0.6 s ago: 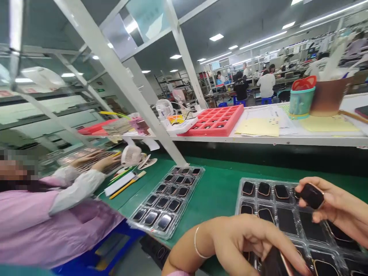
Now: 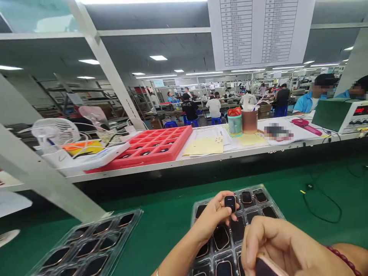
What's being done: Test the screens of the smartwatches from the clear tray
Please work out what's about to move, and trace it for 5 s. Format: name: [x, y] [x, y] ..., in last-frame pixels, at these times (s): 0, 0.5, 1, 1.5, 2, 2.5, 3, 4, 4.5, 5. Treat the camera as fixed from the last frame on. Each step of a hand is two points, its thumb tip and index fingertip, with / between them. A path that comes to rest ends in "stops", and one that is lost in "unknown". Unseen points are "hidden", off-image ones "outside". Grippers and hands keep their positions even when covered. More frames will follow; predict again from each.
rose-gold square smartwatch: [230, 204] [223, 198] [224, 198] [224, 199] [224, 200] [225, 199] [225, 199] [221, 198] [225, 193] [229, 199]
rose-gold square smartwatch: [268, 268] [239, 192] [239, 193] [240, 194] [241, 195] [256, 197] [280, 200] [238, 196] [236, 191] [235, 197]
left hand: [235, 209]/[233, 196] [228, 199]/[227, 192] [228, 203]/[228, 191] [231, 207]/[228, 192] [229, 209]/[229, 192] [229, 203]/[229, 192] [228, 202]/[229, 191] [227, 199]/[226, 189] [225, 194]/[223, 182] [231, 201]/[227, 186]
right hand: outside/[249, 255] [237, 195]/[231, 186] [239, 197]/[231, 188] [239, 199]/[232, 189] [239, 197]/[232, 191] unknown

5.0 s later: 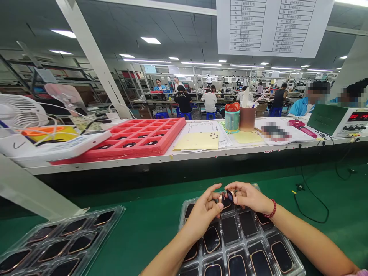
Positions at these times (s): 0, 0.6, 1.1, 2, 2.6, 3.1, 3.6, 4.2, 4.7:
rose-gold square smartwatch: [223, 199] [223, 200] [224, 199] [226, 223] [230, 229] stops
rose-gold square smartwatch: [229, 197] [229, 198] [229, 199] [238, 202] [250, 225] stops
rose-gold square smartwatch: outside outside outside outside hidden hidden [211, 242] [217, 200] [218, 190]
rose-gold square smartwatch: [263, 218] [263, 218] [263, 218] [263, 218] [263, 218] [263, 218] [242, 195] [237, 189] [236, 183]
left hand: [226, 203]/[222, 185] [226, 203]/[222, 187] [225, 203]/[222, 188] [229, 224]/[235, 219] [206, 256]/[210, 256] unknown
right hand: [231, 201]/[225, 191] [231, 204]/[225, 193] [231, 203]/[224, 192] [236, 201]/[233, 200] [262, 211]/[257, 209] [266, 221]/[263, 217] [238, 197]/[240, 191] [233, 191]/[232, 185] [239, 184]/[231, 176]

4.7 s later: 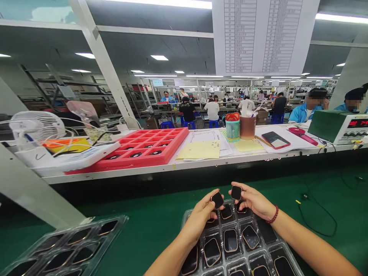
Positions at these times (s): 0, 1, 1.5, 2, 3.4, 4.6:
rose-gold square smartwatch: [217, 200] [218, 205] [217, 210] [218, 208] [217, 208] [219, 212]
rose-gold square smartwatch: [236, 192] [235, 201] [239, 204] [238, 204] [235, 206] [239, 208]
left hand: [218, 201]/[219, 191] [221, 212]/[222, 196] [220, 204]/[224, 202] [221, 211]/[223, 202] [225, 214]/[224, 203] [220, 205]/[225, 204]
right hand: [238, 194]/[232, 185] [236, 205]/[229, 194] [237, 202]/[232, 203] [234, 207]/[230, 203] [236, 215]/[228, 203] [236, 202]/[230, 205]

